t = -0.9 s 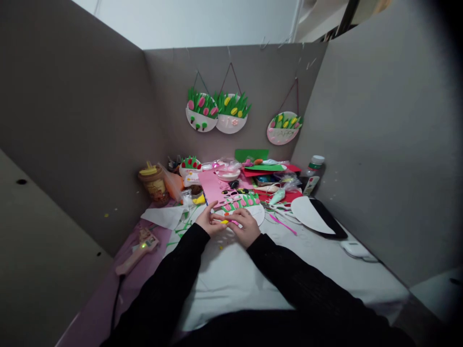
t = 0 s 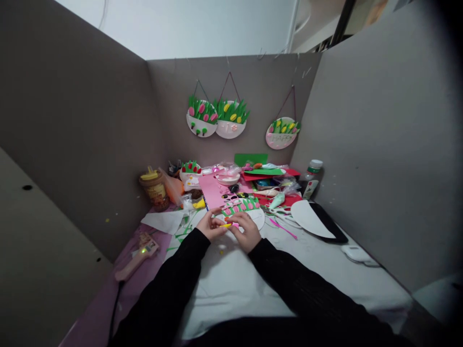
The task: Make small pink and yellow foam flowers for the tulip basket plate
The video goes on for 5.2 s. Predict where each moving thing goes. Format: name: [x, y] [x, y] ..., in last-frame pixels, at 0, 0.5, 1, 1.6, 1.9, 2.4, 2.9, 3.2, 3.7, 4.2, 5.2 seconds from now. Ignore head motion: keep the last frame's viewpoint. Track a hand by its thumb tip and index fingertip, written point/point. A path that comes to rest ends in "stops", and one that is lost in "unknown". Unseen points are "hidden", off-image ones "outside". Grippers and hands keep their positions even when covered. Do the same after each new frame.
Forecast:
yellow foam clay strip: [226, 226] [227, 227] [224, 226] [227, 227] [227, 226] [227, 224] [225, 224] [222, 221] [216, 225] [209, 218] [216, 225]
left hand: [228, 229]/[222, 210] [227, 227]/[222, 211] [227, 228]/[223, 213] [229, 226]/[227, 229] [227, 227]/[224, 229] [227, 223]/[227, 230] [226, 222]/[227, 227] [225, 220]/[223, 224] [229, 225]/[226, 226] [219, 214]/[216, 216] [228, 222]/[227, 228]
right hand: [231, 225]/[228, 223] [230, 225]/[227, 225] [229, 226]/[227, 225] [231, 226]/[227, 226] [235, 220]/[232, 221] [230, 221]/[227, 219] [229, 224]/[224, 219] [230, 224]/[225, 216] [230, 224]/[225, 216] [242, 233]/[236, 220] [230, 227]/[227, 224]

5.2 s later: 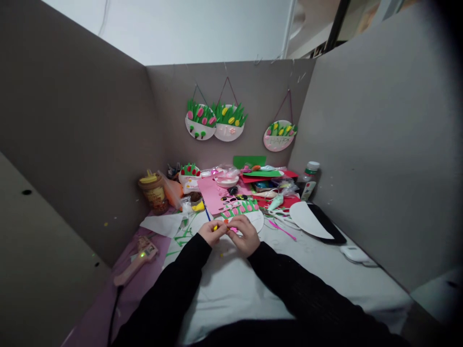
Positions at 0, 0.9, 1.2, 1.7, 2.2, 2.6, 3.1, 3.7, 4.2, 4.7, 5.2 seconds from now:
yellow foam clay strip: [216, 227] [205, 215] [205, 214] [199, 213] [201, 215] [199, 214] [203, 215] [201, 215] [203, 218] [202, 216] [199, 216]
left hand: [227, 225]/[226, 230] [182, 212]/[201, 207] [182, 212]/[201, 207] [175, 215]/[196, 207] [176, 215]/[197, 207] [176, 215]/[196, 207] [179, 213]/[198, 208] [178, 214]/[197, 208] [183, 214]/[200, 210] [181, 216]/[198, 210] [177, 216]/[195, 210]
right hand: [230, 229]/[226, 226] [216, 237]/[203, 226] [218, 237]/[203, 224] [219, 240]/[200, 231] [219, 240]/[201, 230] [219, 242]/[200, 234] [219, 240]/[201, 233] [217, 245]/[198, 235] [216, 240]/[200, 227] [217, 244]/[200, 226] [218, 244]/[198, 226]

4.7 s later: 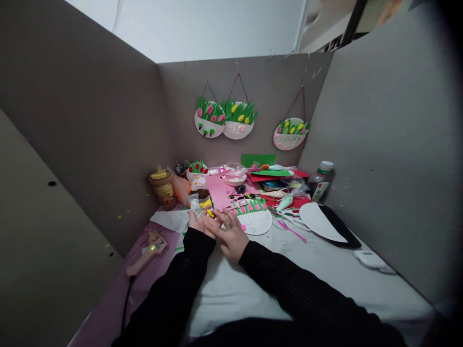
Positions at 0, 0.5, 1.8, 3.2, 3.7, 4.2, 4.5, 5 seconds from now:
left hand: [190, 212]/[207, 207] [186, 211]/[204, 206] [192, 208]/[208, 206] [194, 209]/[209, 208] [193, 209]/[208, 208] [193, 210]/[209, 207] [194, 211]/[209, 207] [201, 208]/[216, 208]
right hand: [225, 241]/[208, 223] [226, 241]/[207, 223] [226, 238]/[210, 222] [225, 241]/[208, 225] [225, 240]/[208, 223] [224, 240]/[207, 224] [226, 232]/[215, 220] [219, 232]/[214, 228]

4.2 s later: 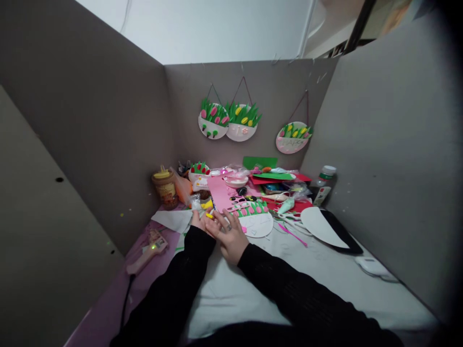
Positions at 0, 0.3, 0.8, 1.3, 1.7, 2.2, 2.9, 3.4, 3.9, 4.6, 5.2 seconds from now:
yellow foam clay strip: [210, 216] [210, 216] [215, 218] [216, 219] [207, 218] [209, 219] [208, 219] [216, 215] [227, 221] stops
small yellow clay petal: [211, 226] [210, 226] [218, 231] [218, 234] [230, 254] stops
left hand: [193, 211]/[209, 208] [194, 211]/[210, 208] [202, 209]/[217, 209] [204, 209]/[218, 211] [199, 210]/[211, 212] [200, 210]/[211, 212] [204, 211]/[210, 213] [219, 215]/[214, 212] [229, 223]/[223, 214] stops
right hand: [224, 242]/[208, 225] [226, 233]/[216, 221] [219, 233]/[215, 228] [220, 234]/[215, 230] [232, 252]/[228, 251] [231, 254]/[229, 253] [234, 251]/[229, 252] [235, 228]/[227, 222] [232, 221]/[227, 215] stops

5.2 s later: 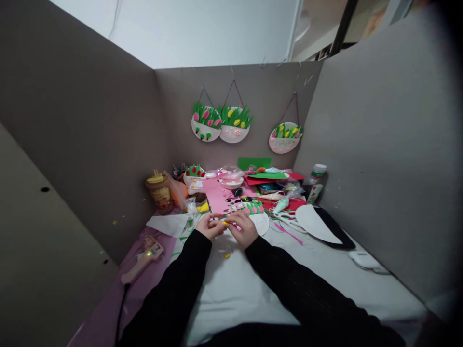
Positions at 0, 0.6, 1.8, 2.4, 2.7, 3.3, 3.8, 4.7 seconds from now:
yellow foam clay strip: [226, 224] [225, 226] [227, 224] [222, 219] [223, 221] [217, 227] [215, 222] [204, 218]
small yellow clay petal: hidden hidden hidden hidden hidden [223, 230] [216, 231] [205, 232]
left hand: [226, 224]/[220, 216] [226, 224]/[220, 217] [224, 221]/[224, 227] [222, 218]/[220, 225] [224, 220]/[224, 224] [204, 209]/[219, 212] [190, 213]/[210, 208] [179, 215]/[196, 207]
right hand: [228, 222]/[225, 221] [227, 224]/[224, 223] [229, 224]/[225, 220] [227, 226]/[223, 217] [227, 226]/[223, 218] [225, 228]/[221, 227] [221, 239]/[208, 230] [222, 243]/[204, 233]

